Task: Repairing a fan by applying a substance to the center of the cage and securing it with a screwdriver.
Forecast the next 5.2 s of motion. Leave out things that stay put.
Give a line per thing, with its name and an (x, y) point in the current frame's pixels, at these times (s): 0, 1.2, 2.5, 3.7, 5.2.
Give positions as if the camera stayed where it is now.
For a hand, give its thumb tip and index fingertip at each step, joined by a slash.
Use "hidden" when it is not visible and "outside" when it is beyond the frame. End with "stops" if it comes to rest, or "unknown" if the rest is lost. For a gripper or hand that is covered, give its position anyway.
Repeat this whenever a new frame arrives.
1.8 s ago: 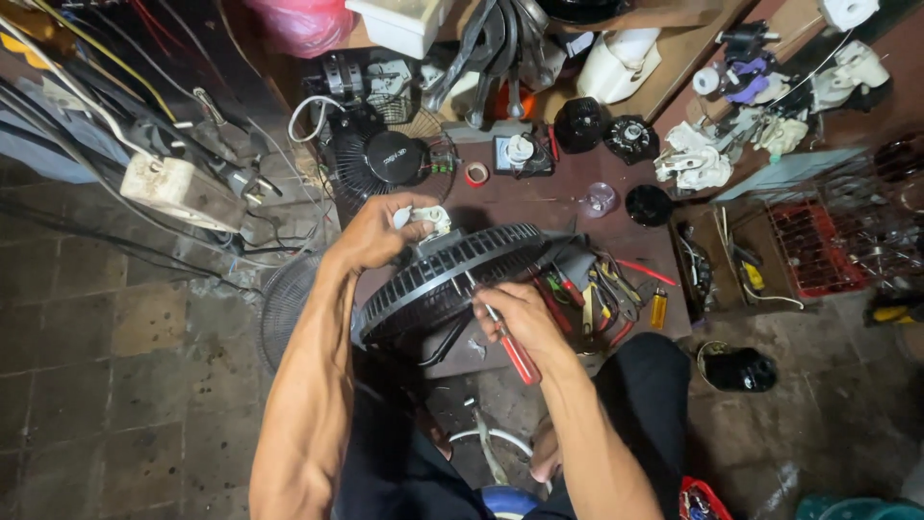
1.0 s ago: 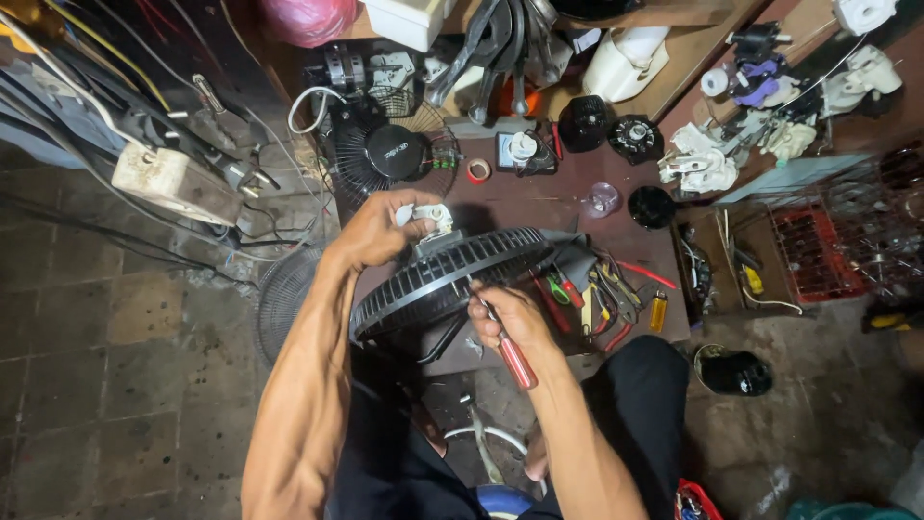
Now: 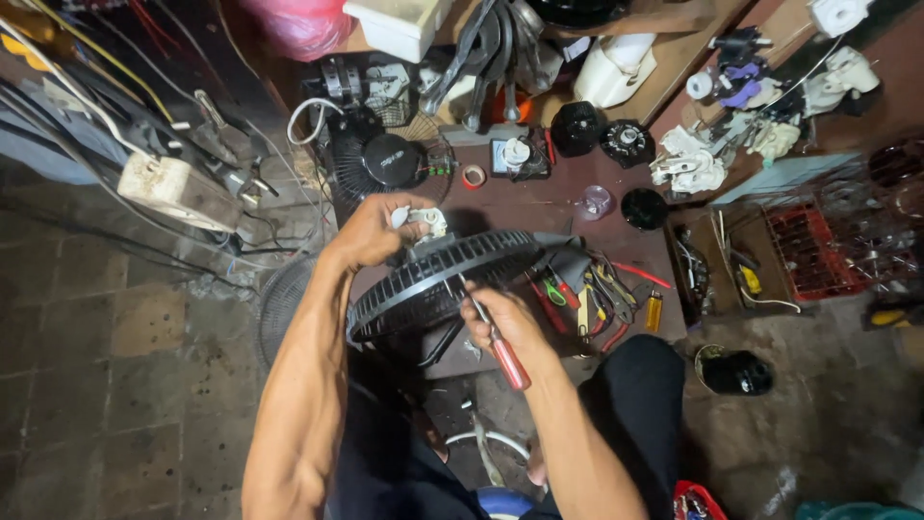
black desk fan with cage: (445, 285) (456, 302) stops
large red-handled screwdriver: (507, 360) (541, 299) (550, 332) stops
small white glue bottle: (400, 217) (336, 266) (463, 446) (505, 451) (499, 480)
left hand: (431, 231)/(437, 212) (383, 259)/(366, 222) (504, 440)/(493, 414) (512, 458)/(499, 453) (528, 476)/(530, 482)
right hand: (469, 285)/(466, 296) (550, 310)/(547, 297) (520, 429)/(529, 413) (536, 454)/(536, 445) (533, 488)/(520, 495)

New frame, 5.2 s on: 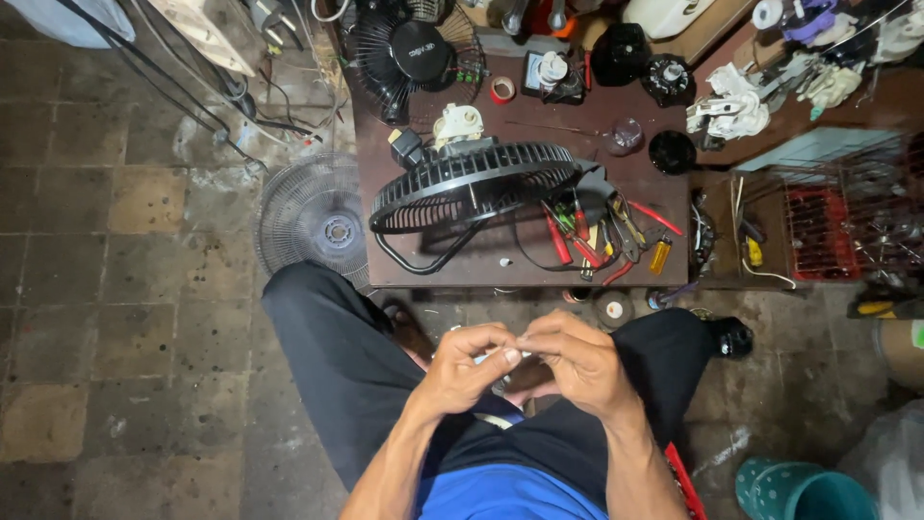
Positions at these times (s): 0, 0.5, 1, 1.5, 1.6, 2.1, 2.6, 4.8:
small white glue bottle: (491, 354) (485, 353) (508, 343) hidden hidden hidden (509, 301) (507, 61)
left hand: (520, 353)/(521, 360) (518, 347)/(517, 353) (510, 337)/(511, 345) (511, 344)/(503, 349) (516, 359)/(515, 355) (475, 327)/(480, 321) (470, 313)/(478, 309) unknown
right hand: (528, 353)/(513, 360) (536, 342)/(523, 344) (532, 368)/(520, 354) (523, 344)/(522, 341) (521, 355)/(522, 353) (513, 273)/(520, 256) (510, 297)/(501, 286) (510, 48)/(511, 40)

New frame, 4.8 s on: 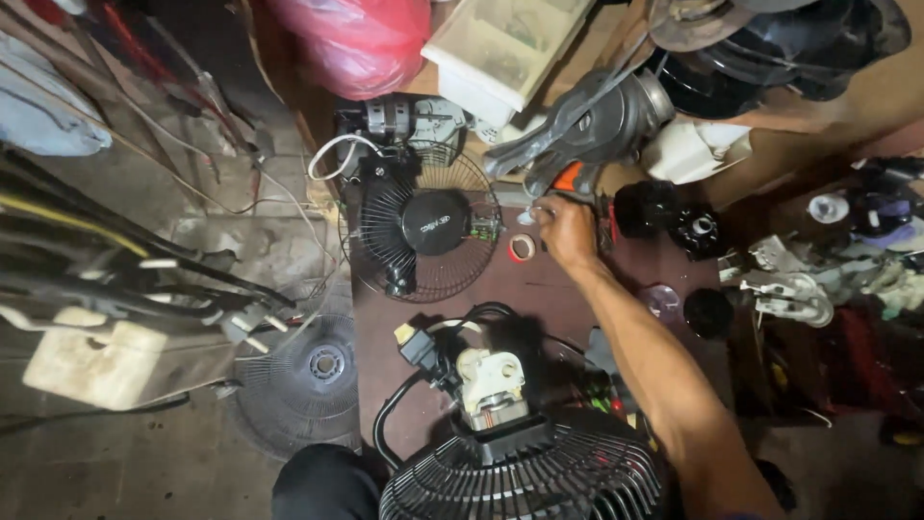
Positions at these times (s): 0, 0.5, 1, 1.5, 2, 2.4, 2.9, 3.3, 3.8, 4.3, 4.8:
gray sandpaper piece: (602, 348) (602, 348) (602, 348) (602, 348) (602, 348) (620, 333) (726, 436) (605, 519) outside outside outside
right hand: (533, 210)/(533, 202) (536, 211)/(556, 198) (573, 236)/(571, 238) outside (610, 399)/(610, 389) (649, 376)/(653, 363) (812, 496)/(804, 473) outside outside outside/(556, 507) (621, 414)/(628, 411)

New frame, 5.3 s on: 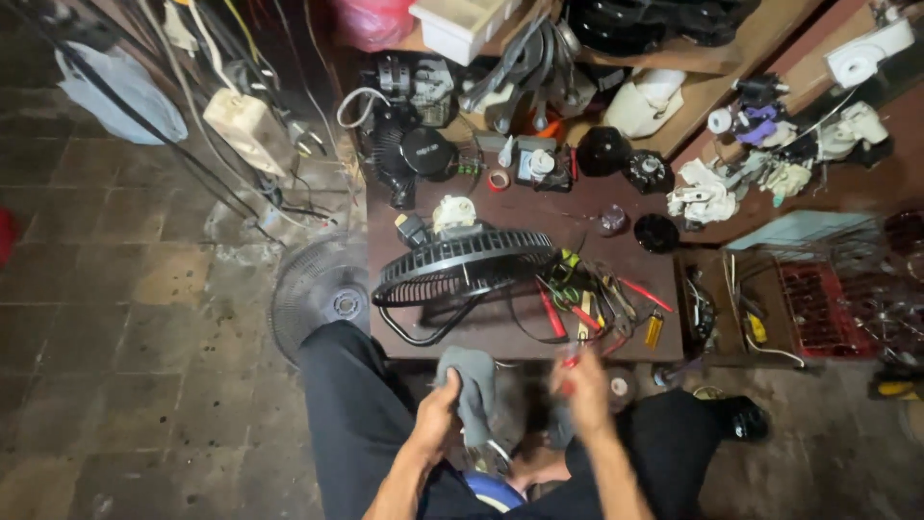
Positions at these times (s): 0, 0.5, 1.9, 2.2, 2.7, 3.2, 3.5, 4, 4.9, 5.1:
gray sandpaper piece: (469, 387) (496, 405) (514, 424) (539, 445) (522, 455) (526, 423) (502, 395) (440, 353) (428, 309) (425, 288)
small red-handled tool: (569, 368) (554, 394) hidden hidden hidden (559, 442) hidden hidden hidden hidden
left hand: (455, 369)/(472, 394) (485, 384)/(479, 414) (495, 386)/(488, 388) (527, 428)/(526, 400) (519, 418)/(517, 410) (527, 426)/(523, 423) (491, 391)/(498, 404) (431, 351)/(457, 344) (407, 297)/(378, 252) (411, 286)/(399, 243)
right hand: (560, 375)/(560, 365) (529, 389)/(536, 409) (531, 435)/(565, 465) (520, 442)/(534, 462) (533, 466)/(565, 485) (524, 443)/(540, 413) (501, 421)/(522, 369) (454, 366)/(448, 380) (439, 301)/(443, 290) (433, 292)/(434, 288)

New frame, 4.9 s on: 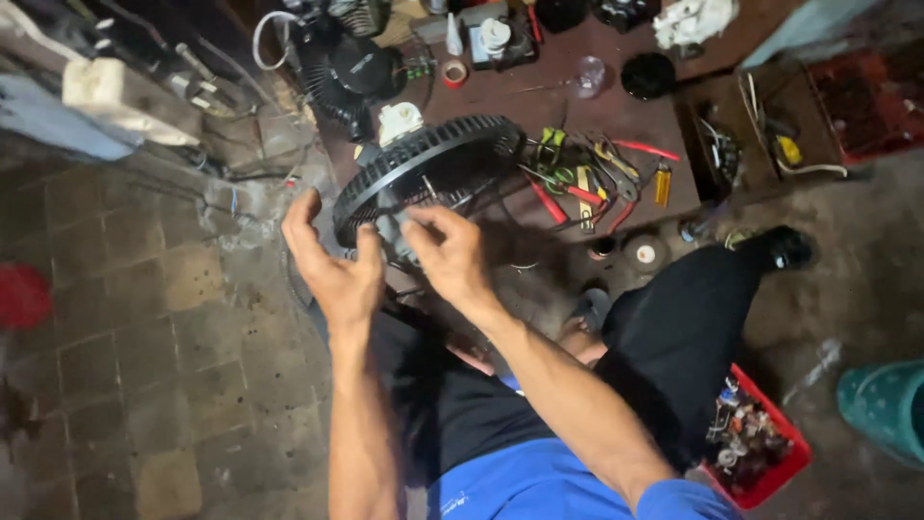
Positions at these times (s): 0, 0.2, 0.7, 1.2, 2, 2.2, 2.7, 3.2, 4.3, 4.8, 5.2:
gray sandpaper piece: (399, 235) (386, 215) (384, 212) (387, 216) (389, 228) (385, 230) (388, 222) stops
left hand: (365, 229)/(313, 192) (366, 217)/(334, 175) (364, 212)/(350, 175) (367, 208)/(360, 177) (357, 205)/(356, 176) (375, 197)/(358, 180) (357, 200)/(359, 178) (348, 202)/(359, 178) (350, 203)/(356, 173) stops
right hand: (406, 224)/(407, 211) (396, 217)/(395, 212) (399, 215)/(394, 212) (399, 219)/(393, 211) (398, 213)/(392, 208) (394, 214)/(386, 210) (411, 211)/(396, 194) (395, 210)/(383, 203) (403, 200)/(392, 201) (405, 200)/(392, 198) (408, 201)/(399, 203)

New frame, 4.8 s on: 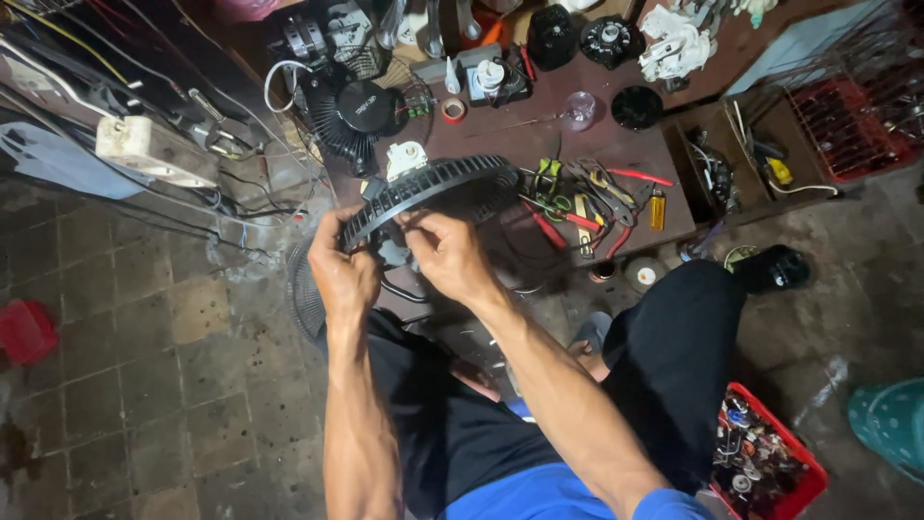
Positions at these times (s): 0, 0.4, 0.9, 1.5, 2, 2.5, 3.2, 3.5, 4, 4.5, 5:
gray sandpaper piece: (393, 250) (394, 252) (396, 247) (401, 248) (394, 245) (389, 242) (398, 242) (401, 239) (403, 237) (412, 242) (406, 237)
right hand: (410, 233)/(398, 231) (413, 234)/(405, 236) (414, 228)/(404, 224) (417, 234)/(409, 231) (409, 225)/(400, 219) (410, 222)/(405, 223) (410, 225)/(406, 222) (412, 222)/(406, 218) (418, 221)/(411, 217) (428, 223)/(420, 222) (419, 223)/(414, 215)

